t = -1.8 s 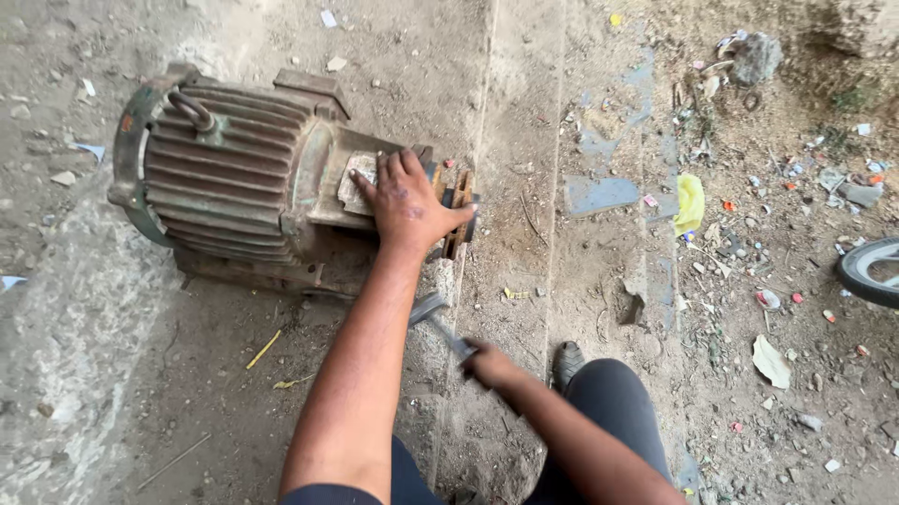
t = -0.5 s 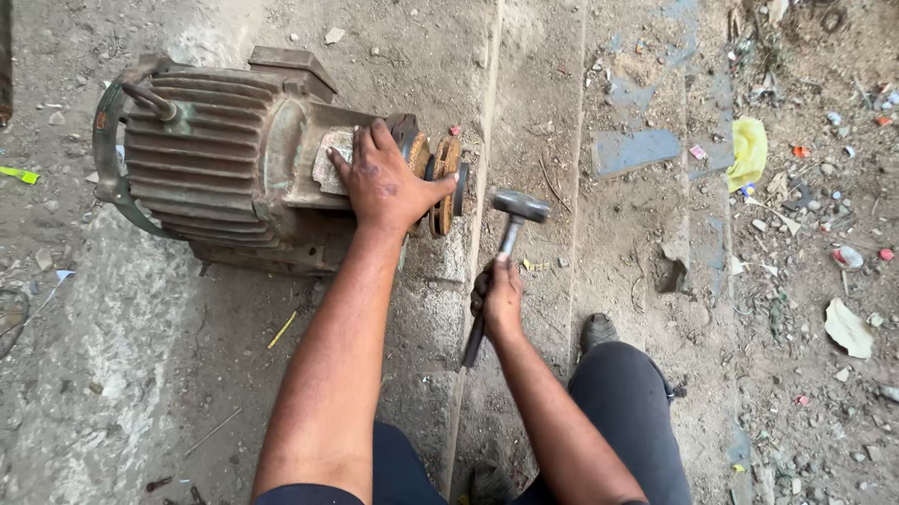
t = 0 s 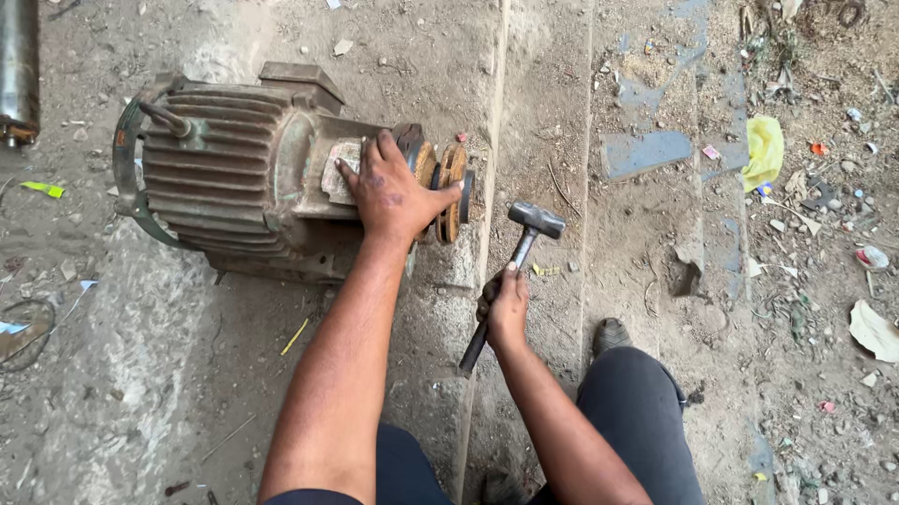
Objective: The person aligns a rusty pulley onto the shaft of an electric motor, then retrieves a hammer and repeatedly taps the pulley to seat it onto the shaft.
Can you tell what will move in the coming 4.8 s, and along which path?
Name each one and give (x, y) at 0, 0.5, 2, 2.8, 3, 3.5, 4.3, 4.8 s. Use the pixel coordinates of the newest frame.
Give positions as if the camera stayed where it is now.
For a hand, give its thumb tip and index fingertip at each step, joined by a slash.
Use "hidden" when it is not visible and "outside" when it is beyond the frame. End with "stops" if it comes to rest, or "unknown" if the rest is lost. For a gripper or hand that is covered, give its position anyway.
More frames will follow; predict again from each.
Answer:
steel hammer with dark handle: (520, 254) (513, 255) (497, 256) (494, 241) (527, 247) (501, 250) (529, 252) (521, 247)

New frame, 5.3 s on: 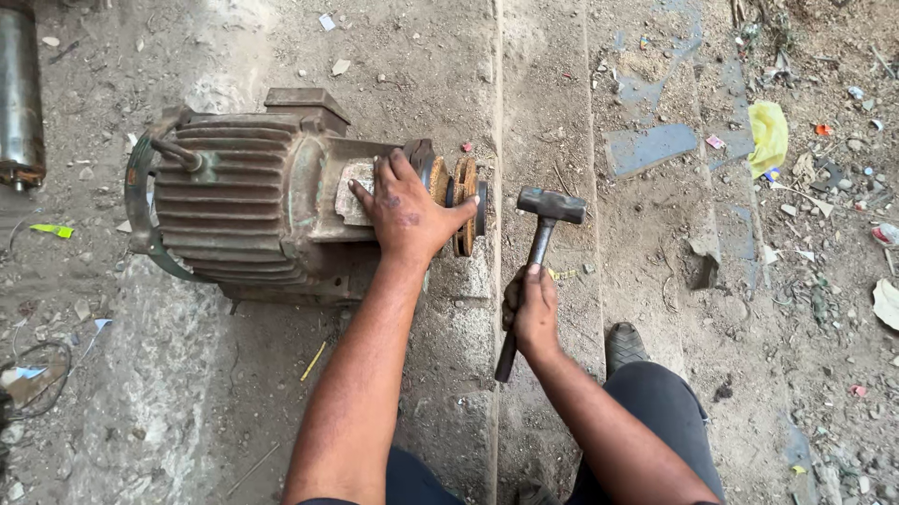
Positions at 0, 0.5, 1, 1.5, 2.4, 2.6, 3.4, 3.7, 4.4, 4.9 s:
steel hammer with dark handle: (538, 248) (538, 247) (514, 262) (530, 256) (519, 254) (552, 254) (511, 266) (525, 260) (517, 268) (517, 248)
right hand: (528, 269)/(517, 281) (532, 267)/(519, 279) (512, 277)/(505, 289) (526, 268)/(517, 281) (516, 273)/(510, 287) (541, 270)/(531, 281) (510, 279)/(505, 294) (513, 278)/(509, 294) (513, 284)/(508, 296) (514, 270)/(508, 284)

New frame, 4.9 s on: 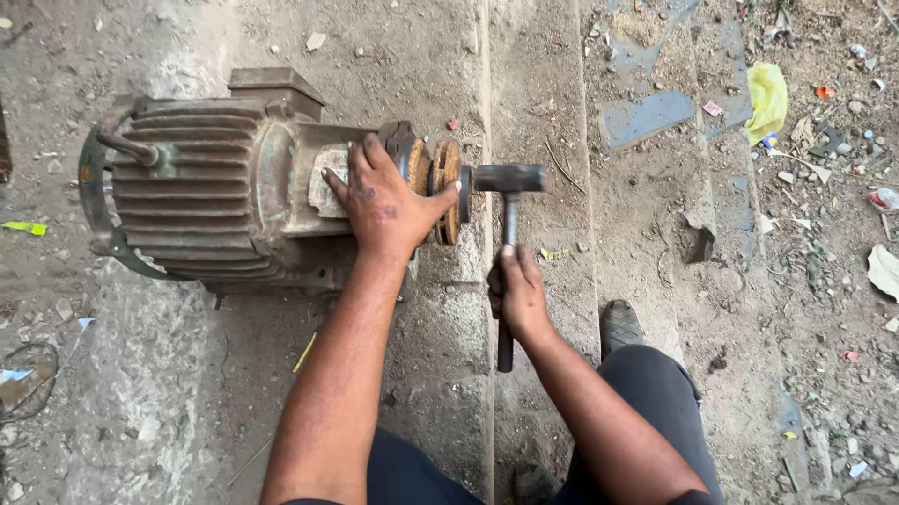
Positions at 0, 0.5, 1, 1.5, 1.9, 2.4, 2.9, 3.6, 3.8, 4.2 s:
steel hammer with dark handle: (508, 230) (540, 230) (509, 250) (514, 253) (537, 242) (531, 239) (539, 231) (538, 233) (522, 235) (547, 241)
left hand: (457, 192)/(362, 136) (463, 190)/(369, 133) (465, 193)/(369, 135) (464, 191)/(370, 134) stops
right hand: (505, 254)/(500, 267) (534, 248)/(523, 265) (517, 265)/(508, 278) (511, 266)/(503, 282) (525, 259)/(517, 274) (524, 257)/(516, 273) (532, 252)/(520, 265) (521, 254)/(514, 271) (523, 259)/(516, 273) (537, 261)/(527, 271)

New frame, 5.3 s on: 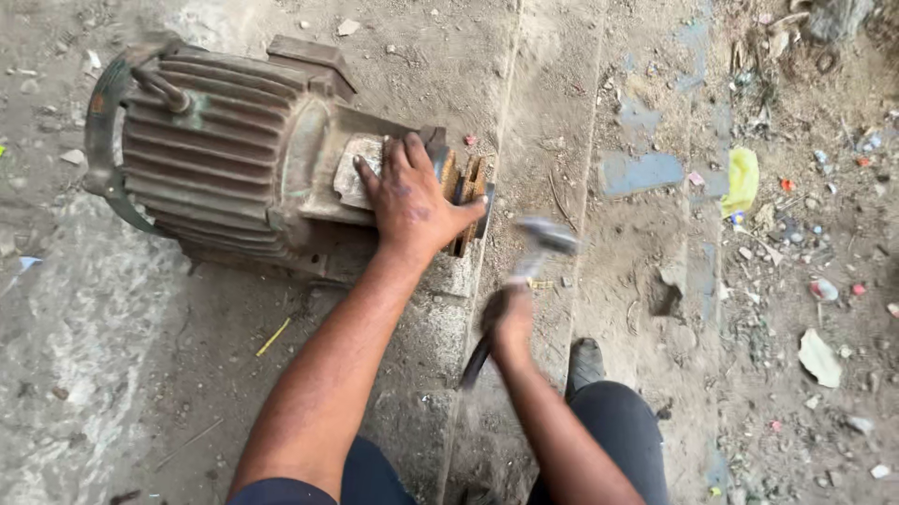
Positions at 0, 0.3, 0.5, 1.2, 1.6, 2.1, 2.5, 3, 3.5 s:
steel hammer with dark handle: (525, 269) (506, 266) (531, 268) (563, 257) (559, 259) (562, 261) (561, 269) (518, 275) (497, 279)
right hand: (517, 278)/(508, 296) (513, 281)/(503, 296) (514, 281)/(504, 301) (548, 279)/(530, 288) (544, 278)/(527, 293) (541, 276)/(527, 293) (555, 283)/(539, 296) (514, 293)/(503, 303) (494, 295)/(490, 306)

